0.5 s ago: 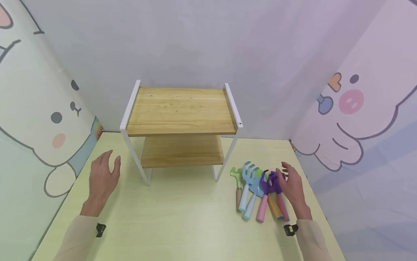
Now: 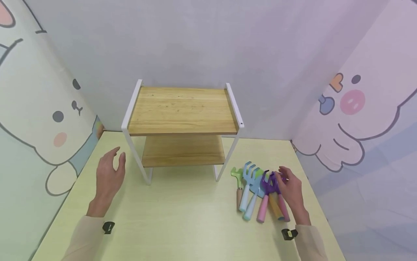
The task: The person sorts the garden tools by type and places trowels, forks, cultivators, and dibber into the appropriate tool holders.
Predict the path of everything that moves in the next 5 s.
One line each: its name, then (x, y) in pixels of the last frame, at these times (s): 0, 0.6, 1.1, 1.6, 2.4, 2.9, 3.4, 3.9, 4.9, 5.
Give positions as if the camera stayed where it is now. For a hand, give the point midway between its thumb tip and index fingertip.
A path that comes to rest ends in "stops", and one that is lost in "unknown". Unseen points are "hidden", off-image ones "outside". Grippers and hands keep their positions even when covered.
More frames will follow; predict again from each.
left hand: (117, 153) (119, 150) (126, 148) (131, 148) stops
right hand: (280, 172) (271, 179) (264, 183) (255, 188) (248, 192) (251, 192) (251, 191) (252, 193) (249, 198) (248, 198)

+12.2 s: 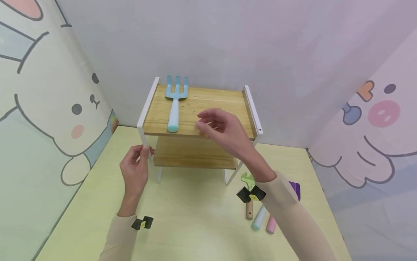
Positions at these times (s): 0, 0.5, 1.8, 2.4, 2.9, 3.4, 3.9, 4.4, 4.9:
right hand: (197, 122) (207, 139) (225, 179) (234, 190) (240, 194) (242, 197) (248, 199) stops

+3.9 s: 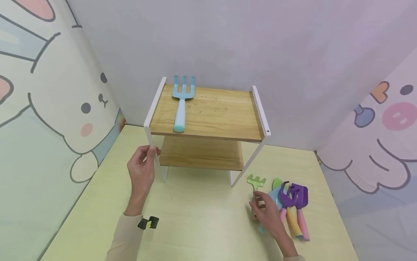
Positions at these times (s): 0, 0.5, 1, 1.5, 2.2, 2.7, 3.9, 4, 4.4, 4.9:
green hand rake with wooden handle: (255, 196) (255, 196) (254, 196) (255, 195) (257, 195) (261, 197) (257, 196) (256, 195) (251, 189) (249, 176)
right hand: (254, 201) (256, 203) (255, 204) (256, 204) (258, 204) (263, 205) (260, 207) (259, 207) (255, 199) (252, 188)

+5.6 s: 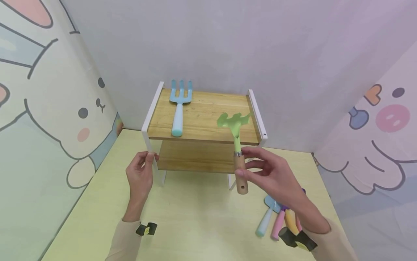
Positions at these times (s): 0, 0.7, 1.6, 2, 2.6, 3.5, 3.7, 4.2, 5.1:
green hand rake with wooden handle: (238, 154) (226, 128) (216, 114) (214, 111) (211, 108) (208, 107) stops
right hand: (241, 165) (227, 138) (215, 120) (212, 116) (208, 113) (205, 111) (205, 111) (213, 114) (227, 126)

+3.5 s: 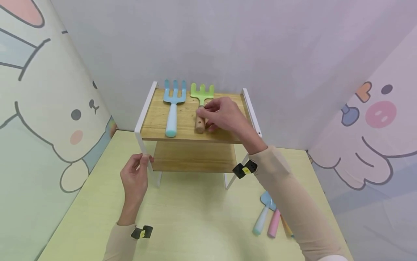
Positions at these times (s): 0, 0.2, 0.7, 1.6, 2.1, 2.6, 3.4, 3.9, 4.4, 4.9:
right hand: (199, 111) (199, 111) (206, 113) (221, 126) (226, 135) (232, 151) (240, 171) (245, 182) (253, 191) (259, 202)

